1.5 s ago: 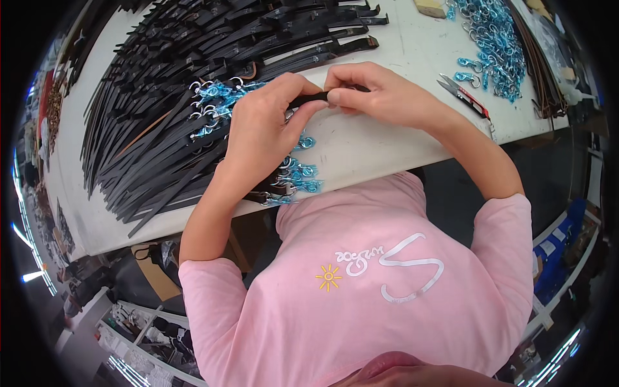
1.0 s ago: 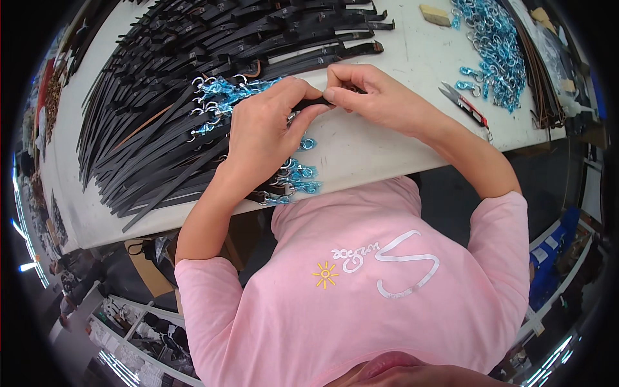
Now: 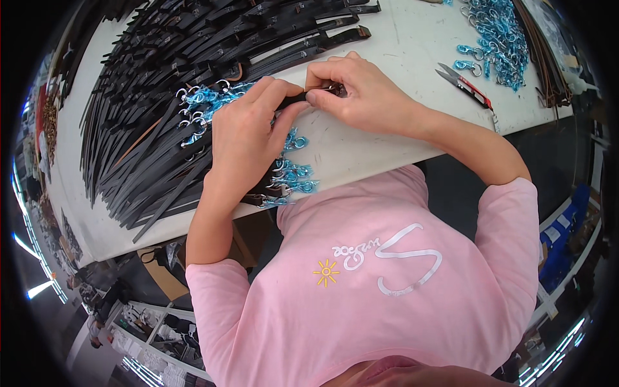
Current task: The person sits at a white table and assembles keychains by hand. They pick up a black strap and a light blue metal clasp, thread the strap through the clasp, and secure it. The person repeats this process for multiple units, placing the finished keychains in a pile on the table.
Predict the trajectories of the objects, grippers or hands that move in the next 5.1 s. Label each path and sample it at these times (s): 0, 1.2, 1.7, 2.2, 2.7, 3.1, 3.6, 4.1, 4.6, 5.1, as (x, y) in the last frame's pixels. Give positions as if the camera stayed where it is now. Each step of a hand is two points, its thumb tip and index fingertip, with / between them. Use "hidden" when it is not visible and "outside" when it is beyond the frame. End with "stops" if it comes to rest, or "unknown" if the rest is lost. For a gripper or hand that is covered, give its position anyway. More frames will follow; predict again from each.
black leather strap: (290, 100) (294, 91) (285, 101) (295, 99) (278, 91) (284, 88) (283, 87) (295, 83) (286, 90) (295, 91)
light blue metal clasp: (334, 89) (329, 85) (322, 89) (338, 88) (333, 67) (340, 69) (332, 72) (333, 69) (335, 76) (337, 82)
left hand: (300, 107)/(295, 96) (304, 97)/(296, 83) (296, 105)/(293, 93) (301, 105)/(298, 93) (293, 96)/(286, 89) (307, 88)/(297, 89) (304, 89)/(297, 78) (304, 91)/(297, 75) (307, 90)/(300, 77) (302, 101)/(296, 85)
right hand: (315, 101)/(322, 99) (323, 83)/(325, 90) (307, 99)/(312, 97) (314, 97)/(323, 101) (320, 76)/(323, 78) (323, 77)/(329, 80) (323, 70)/(331, 80) (323, 69)/(330, 77) (326, 72)/(330, 82) (326, 74)/(319, 81)

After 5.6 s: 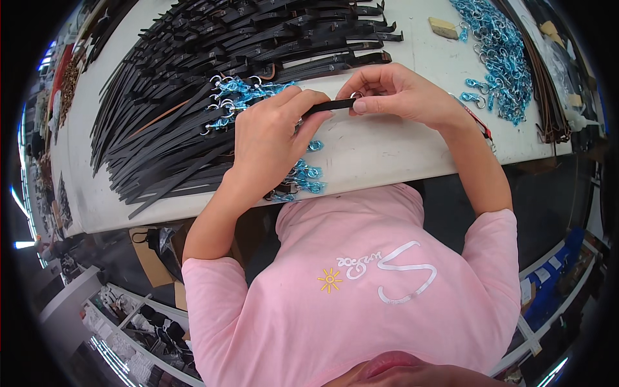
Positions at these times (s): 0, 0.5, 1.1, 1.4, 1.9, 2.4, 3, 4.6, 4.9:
black leather strap: (321, 106) (320, 104) (320, 110) (314, 112) (275, 98) (307, 92) (306, 95) (330, 87) (304, 89)
light blue metal clasp: (360, 98) (360, 95) (355, 109) (357, 102) (345, 90) (355, 86) (356, 87) (354, 80) (355, 79)
left hand: (327, 116)/(322, 104) (324, 113)/(321, 100) (331, 118)/(328, 105) (325, 119)/(318, 104) (286, 112)/(286, 80) (311, 101)/(312, 82) (317, 101)/(317, 93) (324, 89)/(326, 91) (323, 94)/(322, 89)
right hand: (354, 109)/(342, 102) (353, 105)/(343, 100) (336, 107)/(346, 112) (334, 115)/(343, 116) (316, 100)/(329, 106) (350, 89)/(346, 94) (341, 93)/(344, 96) (343, 91)/(340, 91) (345, 88)/(342, 87)

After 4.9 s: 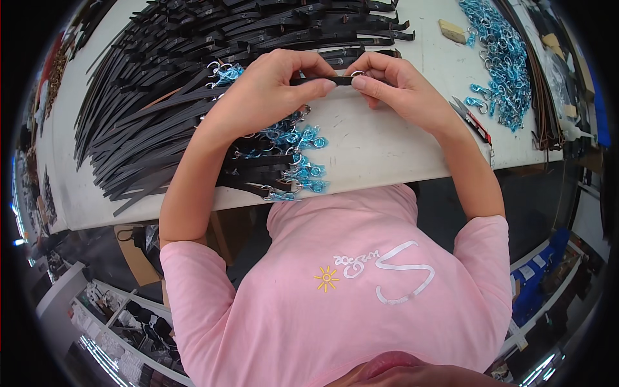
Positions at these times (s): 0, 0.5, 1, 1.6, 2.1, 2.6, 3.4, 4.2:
black leather strap: (309, 81) (311, 82) (325, 71) (326, 72) (328, 82) (338, 93) (324, 84) (323, 89)
light blue metal clasp: (364, 74) (366, 74) (374, 64) (374, 66) (369, 83) (374, 93) (364, 86) (383, 95)
left hand: (331, 87)/(328, 82) (334, 83)/(328, 78) (326, 81)/(331, 62) (326, 81)/(333, 62) (335, 91)/(339, 72) (339, 102)/(341, 84) (335, 92)/(331, 79) (338, 93)/(336, 84)
right hand: (354, 83)/(348, 82) (355, 81)/(352, 82) (366, 68)/(358, 71) (366, 72)/(359, 73) (363, 80)/(355, 84) (353, 94)/(355, 100) (359, 81)/(355, 94) (359, 96)/(361, 95)

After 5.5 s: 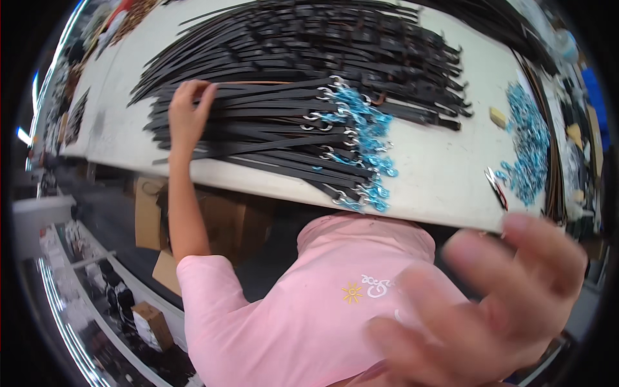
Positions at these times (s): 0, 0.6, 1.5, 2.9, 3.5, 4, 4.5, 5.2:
black leather strap: (247, 133) (247, 133) (220, 135) hidden (262, 127) stops
light blue metal clasp: (339, 137) (339, 137) (317, 122) hidden hidden hidden hidden hidden
black leather strap: (399, 112) (399, 112) (399, 112) (399, 112) (399, 112) (399, 112) (381, 111) (368, 106)
light blue metal clasp: hidden hidden hidden hidden hidden (560, 85) (421, 124) (406, 114)
left hand: (209, 93)/(203, 94) (274, 70)/(273, 62) (291, 132)/(291, 118) outside outside (304, 71)/(307, 58) (403, 115)/(395, 118) (394, 105)/(381, 114)
right hand: (427, 299)/(404, 312) (461, 295)/(442, 309) (334, 135)/(331, 119) (496, 118)/(499, 118) (499, 75)/(497, 76) (561, 72)/(558, 60) (411, 121)/(410, 103) (419, 116)/(405, 109)

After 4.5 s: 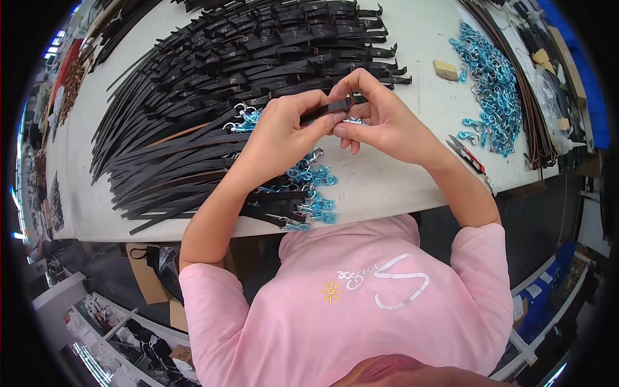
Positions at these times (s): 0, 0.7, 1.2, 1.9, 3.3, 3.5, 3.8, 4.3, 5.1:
black leather strap: (311, 115) (298, 112) (303, 113) (311, 116) (321, 134) (307, 129) (307, 126) (302, 128) (301, 126)
light blue metal clasp: (354, 121) (336, 113) (346, 121) (354, 112) (352, 140) (362, 137) (363, 133) (365, 133) (369, 133)
left hand: (332, 115)/(326, 119) (320, 106)/(311, 119) (321, 114)/(317, 119) (323, 127)/(333, 102) (342, 148)/(345, 118) (326, 140)/(324, 122) (325, 135)/(321, 120) (325, 130)/(326, 122) (331, 132)/(326, 128)
right hand: (340, 123)/(336, 100) (350, 111)/(335, 106) (347, 106)/(337, 112) (355, 119)/(356, 104) (345, 133)/(336, 132) (344, 126)/(342, 131) (344, 122)/(341, 129) (345, 121)/(342, 126) (350, 120)/(346, 124)

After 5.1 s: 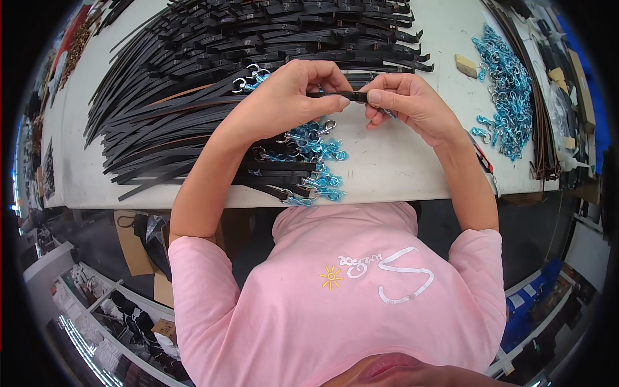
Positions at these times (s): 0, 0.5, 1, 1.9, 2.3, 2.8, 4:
black leather strap: (317, 95) (322, 97) (327, 96) (332, 98) (328, 99) (347, 104) (357, 106)
light blue metal clasp: (388, 111) (386, 111) (388, 114) (376, 98) (375, 97) (402, 108) (409, 111)
left hand: (349, 104)/(343, 100) (342, 104)/(340, 93) (340, 105)/(342, 90) (347, 106)/(348, 91) (348, 105)/(347, 93) (358, 114)/(363, 97) (364, 115)/(367, 102)
right hand: (371, 95)/(364, 99) (370, 96)/(365, 101) (361, 97)/(361, 103) (356, 99)/(357, 103) (372, 97)/(358, 98) (381, 111)/(380, 112) (392, 112)/(390, 115)

